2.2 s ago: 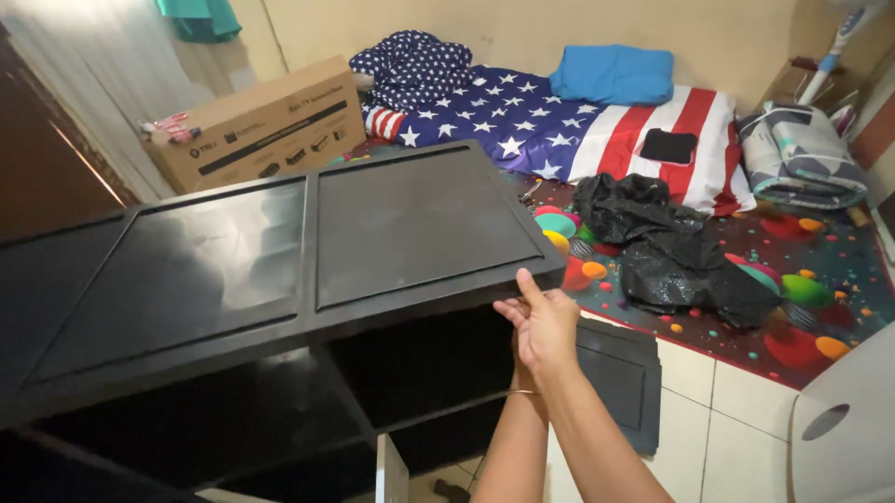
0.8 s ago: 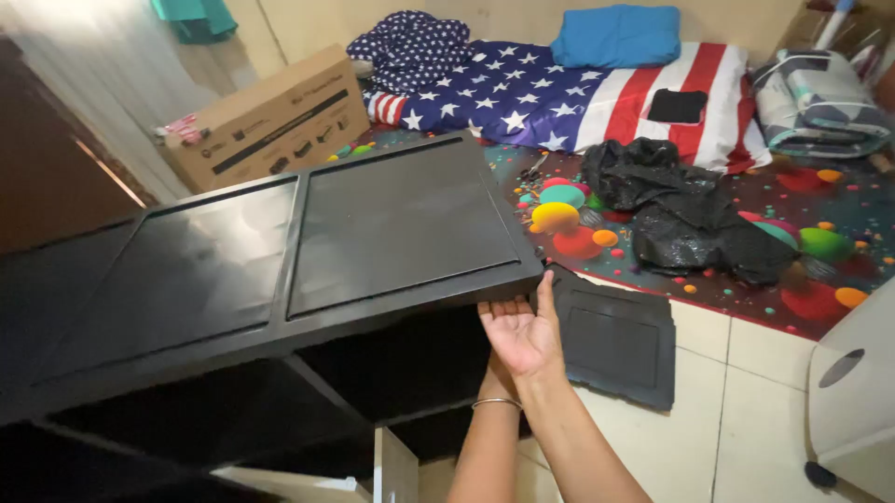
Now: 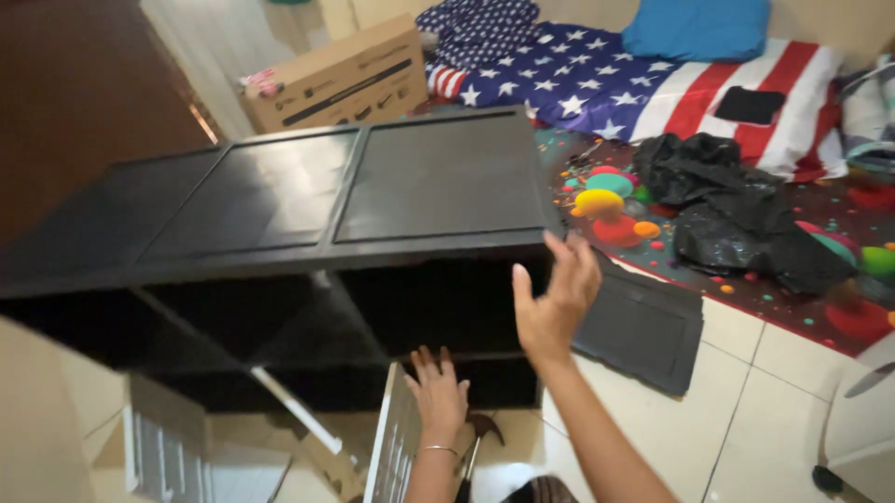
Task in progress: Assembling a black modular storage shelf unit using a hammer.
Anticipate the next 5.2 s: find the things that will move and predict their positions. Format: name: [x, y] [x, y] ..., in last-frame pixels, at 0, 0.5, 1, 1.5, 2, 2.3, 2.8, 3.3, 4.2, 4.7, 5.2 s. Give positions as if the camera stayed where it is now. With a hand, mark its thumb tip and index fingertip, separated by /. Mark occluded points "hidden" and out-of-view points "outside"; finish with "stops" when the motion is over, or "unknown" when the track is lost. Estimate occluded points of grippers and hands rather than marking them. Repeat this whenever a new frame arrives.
left hand: [470, 380]/[447, 346] [399, 468]/[376, 416] [387, 461]/[385, 417] [431, 368]/[406, 338] [411, 261]/[410, 251] [403, 255]/[408, 252] [449, 292]/[424, 282] [514, 283]/[534, 296] [548, 227]/[529, 230] [654, 145]/[635, 147] [630, 73]/[615, 78]
right hand: [523, 267]/[546, 244] [506, 258]/[515, 228] [506, 263]/[514, 236] [507, 265]/[513, 239] [521, 261]/[525, 238] [533, 242]/[532, 230] [531, 269]/[541, 227] [560, 279]/[547, 257] [881, 229]/[863, 215] outside/[881, 92] [805, 38]/[799, 41]

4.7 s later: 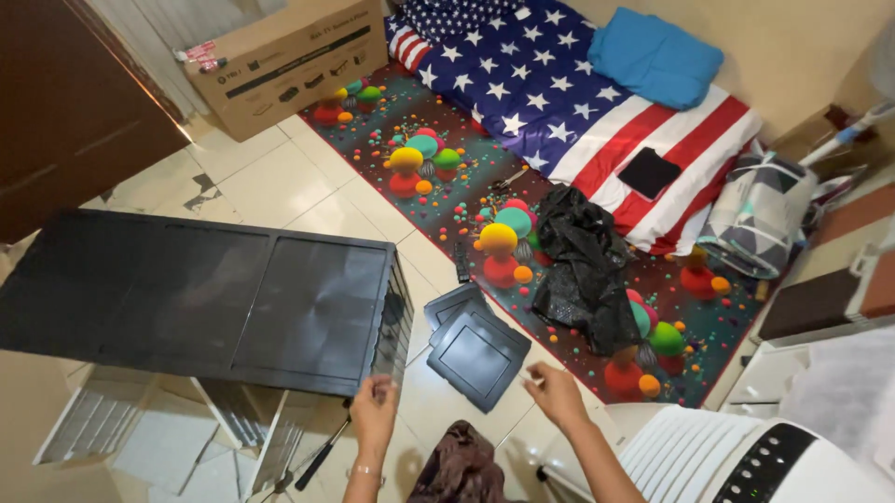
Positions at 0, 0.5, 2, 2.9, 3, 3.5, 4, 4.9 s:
left hand: [394, 385]/[388, 378] [415, 308]/[409, 304] [365, 153]/[363, 159] [390, 175]/[390, 181] [381, 176]/[382, 182] [318, 163]/[321, 169] [282, 172]/[293, 182] [267, 231]/[274, 233]
right hand: [522, 381]/[529, 368] [530, 300]/[536, 292] [427, 66]/[424, 65] [313, 88]/[306, 94] [306, 91]/[300, 97] [234, 100]/[228, 109] [225, 165]/[209, 178] [244, 235]/[221, 243]

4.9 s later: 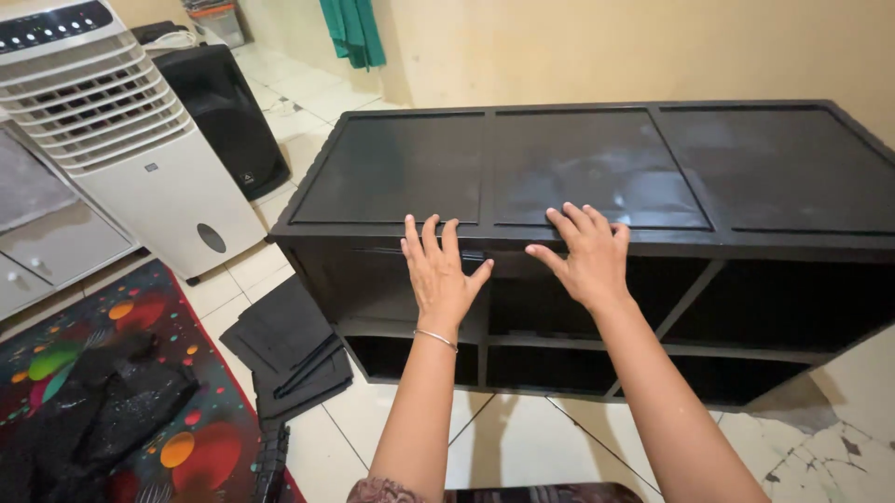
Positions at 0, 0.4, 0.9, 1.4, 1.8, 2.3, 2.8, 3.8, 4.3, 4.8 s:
black modular shelf unit: [587, 251] [587, 251] [584, 261] [573, 258] [556, 259] [535, 253] [521, 247] [525, 265] stops
black plastic panel: [392, 286] [392, 286] [394, 294] [394, 295] [387, 298] [398, 293] [398, 293] [395, 315] stops
left hand: [490, 262]/[453, 221] [489, 275]/[453, 239] [482, 272]/[455, 261] [484, 275]/[474, 259] [481, 272]/[467, 255] [291, 260]/[261, 260] [286, 256]/[276, 243] [299, 281]/[291, 270] stops
right hand: [531, 251]/[554, 210] [542, 264]/[569, 231] [539, 245]/[532, 255] [540, 245]/[533, 256] [545, 245]/[534, 256] [525, 257]/[528, 257] [491, 255]/[494, 264] [374, 296]/[393, 276] [438, 297]/[463, 272] [406, 307]/[417, 290]

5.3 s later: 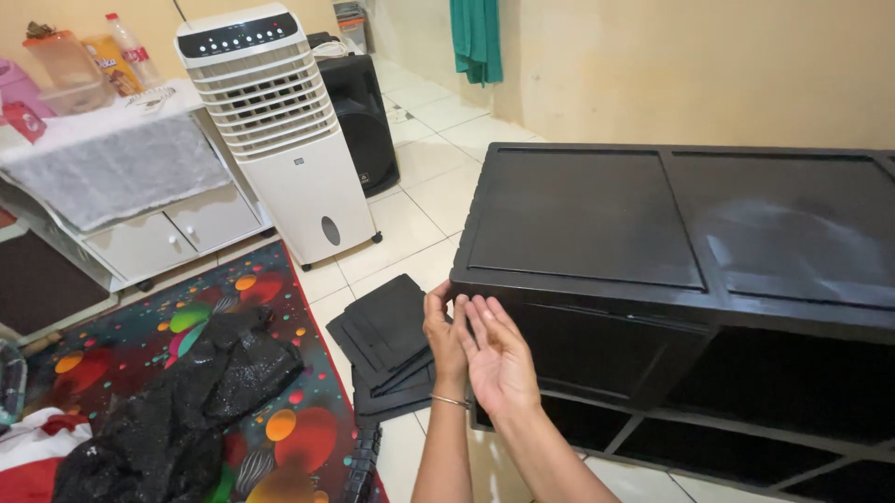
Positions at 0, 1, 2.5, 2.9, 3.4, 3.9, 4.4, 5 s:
black modular shelf unit: [678, 314] [771, 309] [852, 311] [858, 306] [853, 308] [829, 336] [841, 295] outside
black plastic panel: [573, 352] [573, 352] [593, 347] [594, 345] [592, 343] [634, 358] hidden hidden
left hand: [462, 294]/[450, 282] [573, 332]/[560, 317] [717, 349]/[704, 329] [716, 347]/[701, 318] [710, 346]/[696, 320] [764, 363]/[759, 352] outside [864, 392]/[846, 356]
right hand: [488, 315]/[488, 297] [640, 323]/[672, 311] [736, 331]/[739, 323] [765, 314]/[766, 323] [755, 317]/[752, 318] [832, 318]/[805, 325] outside outside

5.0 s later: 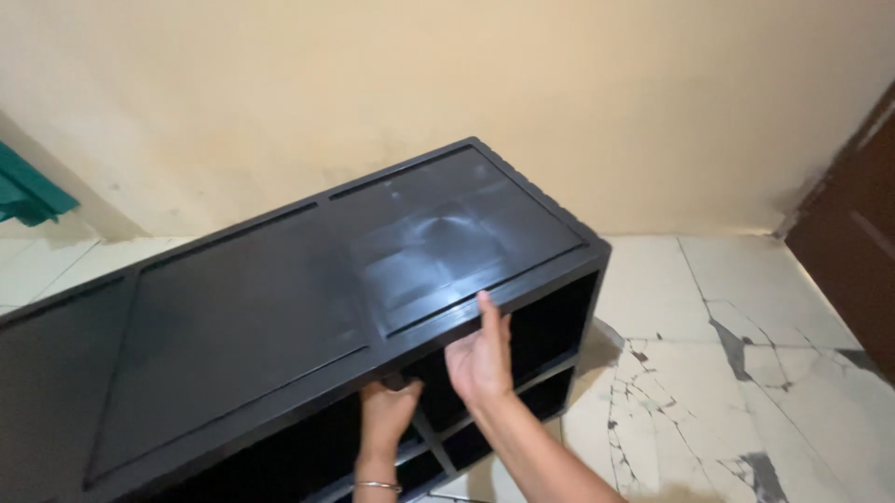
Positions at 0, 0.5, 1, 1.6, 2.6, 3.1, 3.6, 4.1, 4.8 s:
black modular shelf unit: [329, 349] [337, 329] [352, 305] [351, 295] [350, 310] [375, 301] [410, 292] [403, 305] [355, 317]
left hand: [420, 376]/[401, 353] [545, 384]/[518, 330] [527, 396]/[515, 353] [528, 390]/[516, 348] [530, 401]/[516, 359] unknown
right hand: [488, 296]/[487, 276] [581, 285]/[566, 274] [581, 252]/[564, 238] [570, 259]/[554, 246] [592, 294]/[571, 283] [637, 311]/[617, 302] [515, 209]/[500, 204] [519, 218]/[505, 215] [582, 234]/[562, 218]

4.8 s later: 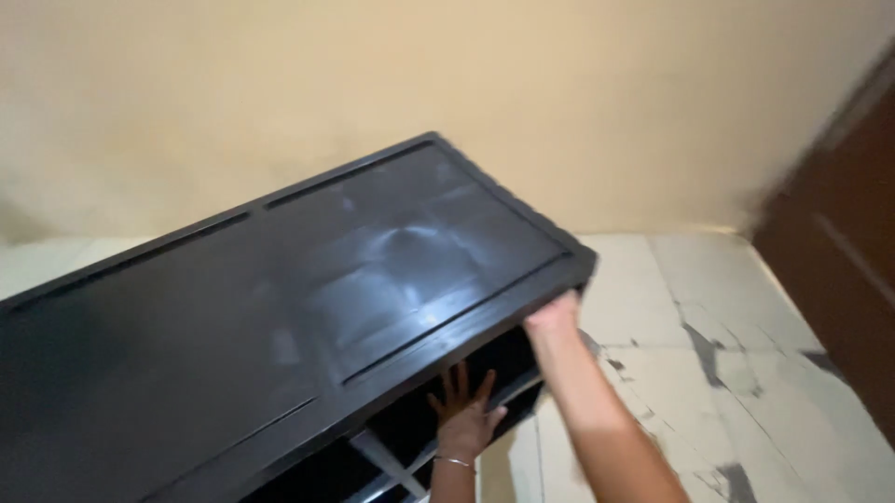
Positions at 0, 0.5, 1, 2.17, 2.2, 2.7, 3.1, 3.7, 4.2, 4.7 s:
black modular shelf unit: [301, 342] [311, 373] [311, 373] [302, 374] [300, 376] [298, 376] [293, 373] [289, 383] stops
left hand: [505, 411]/[490, 371] outside/[361, 487] outside outside outside outside outside outside outside outside
right hand: [561, 255]/[538, 235] [409, 422]/[401, 426] outside outside outside outside outside outside outside outside

